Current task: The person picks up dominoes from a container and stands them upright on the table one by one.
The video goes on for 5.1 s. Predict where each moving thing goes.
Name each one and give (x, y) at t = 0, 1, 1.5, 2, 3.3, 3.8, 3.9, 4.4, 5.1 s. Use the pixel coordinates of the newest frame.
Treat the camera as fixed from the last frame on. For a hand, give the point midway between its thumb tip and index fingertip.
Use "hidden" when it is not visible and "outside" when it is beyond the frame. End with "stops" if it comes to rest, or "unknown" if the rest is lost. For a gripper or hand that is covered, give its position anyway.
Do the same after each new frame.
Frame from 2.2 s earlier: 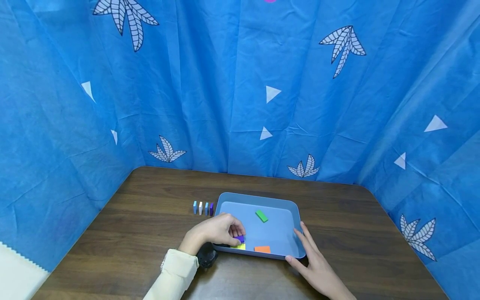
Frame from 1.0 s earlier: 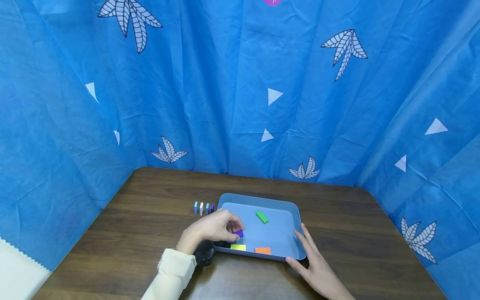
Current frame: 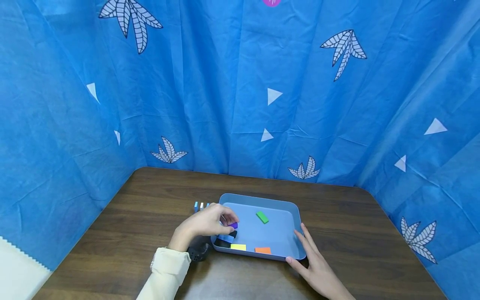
purple domino: (234, 225) (224, 214) (220, 209) (214, 205) (198, 191) (193, 192) (193, 192) (191, 194) (189, 200)
left hand: (234, 230) (224, 218) (218, 213) (213, 209) (196, 193) (191, 194) (191, 194) (190, 196) (188, 201)

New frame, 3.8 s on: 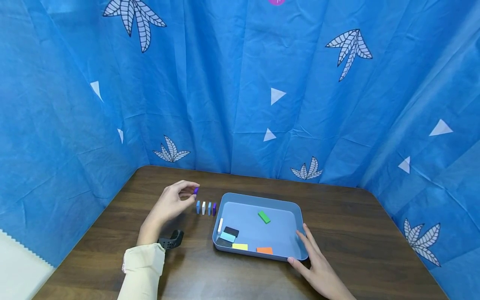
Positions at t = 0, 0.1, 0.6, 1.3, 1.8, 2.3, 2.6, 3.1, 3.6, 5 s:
purple domino: (196, 192) (196, 192) (194, 194) (192, 199) (191, 201) (192, 204) (193, 206) (193, 206) (193, 206) hidden
left hand: (194, 194) (194, 194) (193, 196) (191, 201) (190, 203) (191, 206) (192, 207) (192, 207) (192, 207) (204, 197)

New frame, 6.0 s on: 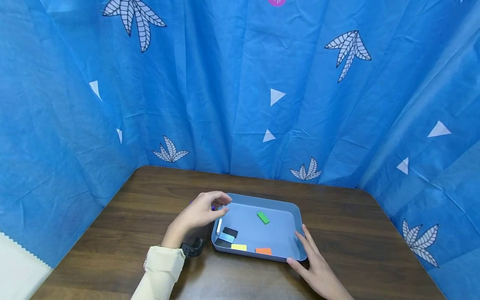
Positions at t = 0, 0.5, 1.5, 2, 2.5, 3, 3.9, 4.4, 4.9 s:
yellow domino: (239, 247) (239, 247) (239, 247) (239, 247) (243, 247) (245, 246) (245, 242) (245, 241) (246, 238)
left hand: (229, 208) (236, 215) (246, 236) (248, 243) (248, 246) (247, 247) (249, 247) (250, 245) (250, 242)

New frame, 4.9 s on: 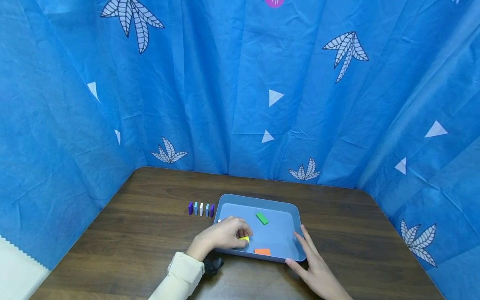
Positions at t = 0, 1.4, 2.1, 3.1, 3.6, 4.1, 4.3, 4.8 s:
yellow domino: (245, 239) (240, 226) (235, 217) (228, 209) (222, 206) (216, 201) (213, 200) (207, 198)
left hand: (249, 243) (244, 229) (238, 221) (229, 213) (223, 210) (215, 204) (213, 203) (207, 201)

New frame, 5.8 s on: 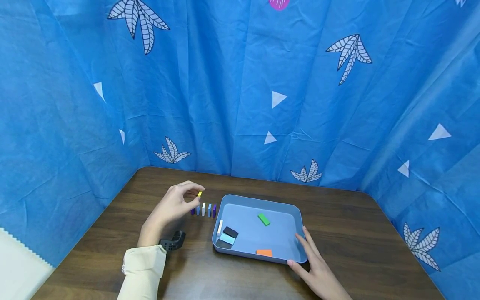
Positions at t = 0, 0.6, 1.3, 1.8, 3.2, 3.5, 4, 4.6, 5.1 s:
yellow domino: (199, 194) (194, 193) (188, 194) (187, 197) (186, 203) (187, 204) stops
left hand: (200, 197) (193, 195) (189, 196) (187, 198) (185, 204) (185, 205) (185, 206) (186, 207) (186, 203)

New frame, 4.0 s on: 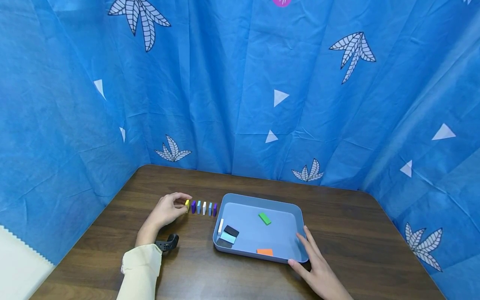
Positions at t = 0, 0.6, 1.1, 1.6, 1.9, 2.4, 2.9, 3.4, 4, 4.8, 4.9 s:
left hand: (186, 205) (186, 206) (187, 201) (193, 197) (199, 195) (206, 194) (214, 197) (221, 200) (232, 207) (244, 216) (245, 218)

